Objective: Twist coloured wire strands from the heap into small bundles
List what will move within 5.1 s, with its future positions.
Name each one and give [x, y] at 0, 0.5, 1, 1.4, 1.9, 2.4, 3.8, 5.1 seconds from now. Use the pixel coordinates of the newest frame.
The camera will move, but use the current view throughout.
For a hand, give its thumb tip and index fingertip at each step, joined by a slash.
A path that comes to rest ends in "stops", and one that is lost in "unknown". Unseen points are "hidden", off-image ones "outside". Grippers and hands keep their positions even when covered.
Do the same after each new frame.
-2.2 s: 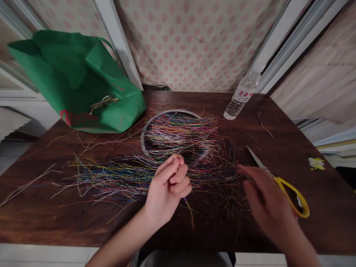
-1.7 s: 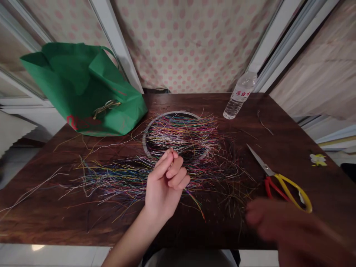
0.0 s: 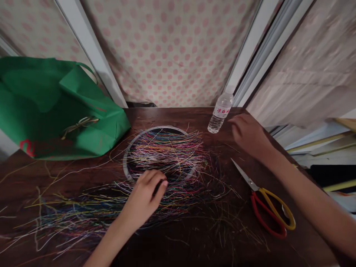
bunch of mostly yellow wire strands: hidden hidden [164, 138] [162, 143] [162, 138] [170, 104] [175, 190] [171, 196]
left hand: [165, 182]/[167, 183] [163, 189]/[167, 191] [164, 191]/[166, 193] [164, 191]/[167, 192] [165, 192]/[167, 192] [165, 191]/[167, 189] [174, 203]/[181, 196] [170, 203]/[173, 212]
right hand: [233, 128]/[228, 123] [169, 147]/[169, 143] [170, 142]/[170, 139] [165, 146]/[165, 144] [162, 143]/[163, 140] [170, 110]/[176, 116] [175, 186]/[168, 197] [172, 195]/[173, 199]

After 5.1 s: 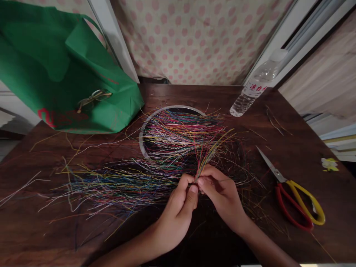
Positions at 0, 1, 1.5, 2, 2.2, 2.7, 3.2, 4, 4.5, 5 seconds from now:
bunch of mostly yellow wire strands: [196, 179] [194, 179] [194, 179] [194, 178] [193, 178] [194, 178] [194, 179] [214, 176] [231, 173] [223, 182]
left hand: [195, 187]/[198, 195] [192, 183]/[196, 193] [192, 181]/[195, 192] [191, 180]/[194, 191] [191, 181]/[194, 192] [192, 183]/[194, 191] [192, 182]/[195, 191] [185, 174]/[185, 185] [220, 149]/[218, 159] [200, 208]/[199, 227]

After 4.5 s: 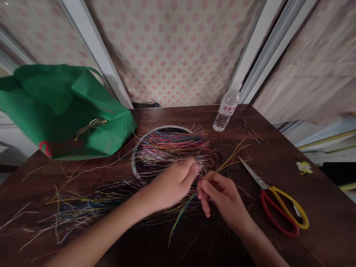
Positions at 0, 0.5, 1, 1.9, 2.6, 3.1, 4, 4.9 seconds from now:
bunch of mostly yellow wire strands: [205, 183] [200, 193] [189, 203] [178, 210] [172, 214] [171, 212] [167, 215] [174, 212]
left hand: [195, 163]/[196, 172] [181, 220]/[182, 240] [189, 209]/[190, 223] [192, 193]/[191, 204] [185, 189]/[186, 198] [185, 189]/[185, 198] [183, 186]/[181, 196] [187, 197]/[190, 204]
right hand: [201, 180]/[202, 190] [201, 185]/[202, 192] [192, 193]/[195, 204] [206, 189]/[194, 171] [202, 182]/[191, 171] [198, 185]/[188, 175] [188, 194]/[181, 178] [188, 191]/[184, 192]

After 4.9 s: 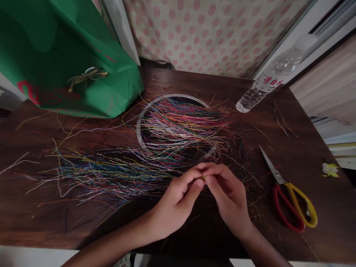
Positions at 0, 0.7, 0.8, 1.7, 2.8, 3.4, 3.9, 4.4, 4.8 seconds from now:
bunch of mostly yellow wire strands: [188, 195] [181, 197] [177, 198] [165, 189] [175, 191] [153, 177] [151, 164] [156, 171] [162, 176]
left hand: [204, 181]/[207, 190] [192, 170]/[191, 180] [182, 162]/[184, 172] [151, 144]/[152, 151] [174, 187]/[183, 181] [152, 159]/[149, 160] [154, 150]/[150, 148] [165, 152]/[160, 155] [170, 155]/[171, 161]
right hand: [207, 176]/[203, 176] [199, 185]/[200, 163] [190, 196]/[190, 167] [177, 204]/[181, 220] [187, 204]/[184, 219] unknown

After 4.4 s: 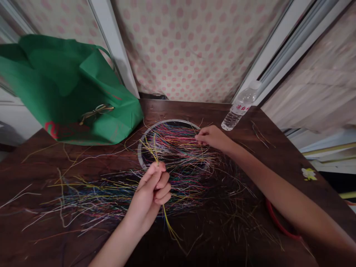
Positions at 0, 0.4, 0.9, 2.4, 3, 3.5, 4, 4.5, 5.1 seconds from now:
bunch of mostly yellow wire strands: [161, 185] [166, 190] [171, 191] [190, 186] [199, 197] [198, 199] [202, 202] [195, 205] [188, 208]
left hand: [167, 169]/[163, 172] [171, 171]/[172, 176] [176, 177]/[178, 188] [189, 188]/[194, 196] [199, 200]/[199, 211] [202, 202]/[198, 212] [205, 205]/[201, 217] [202, 199]/[199, 208] [197, 195]/[200, 203]
right hand: [195, 137]/[198, 144] [201, 133]/[202, 136] [204, 173]/[201, 173] [207, 186]/[201, 181] [206, 180]/[206, 190] [203, 186]/[201, 193] [211, 182]/[209, 190] [202, 189]/[202, 192] [202, 185]/[201, 190]

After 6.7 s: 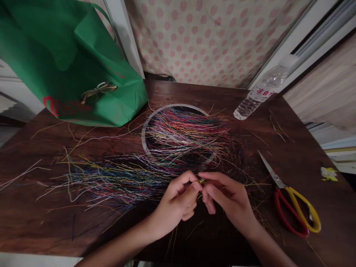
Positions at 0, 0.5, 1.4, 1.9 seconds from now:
bunch of mostly yellow wire strands: [185, 203] [188, 209] [186, 178] [195, 183]
left hand: [201, 181]/[196, 192] [208, 192]/[203, 201] [192, 175]/[189, 184] [197, 183]/[194, 194]
right hand: [207, 187]/[200, 174] [210, 187]/[210, 193] [226, 180]/[222, 169] [209, 183]/[202, 176]

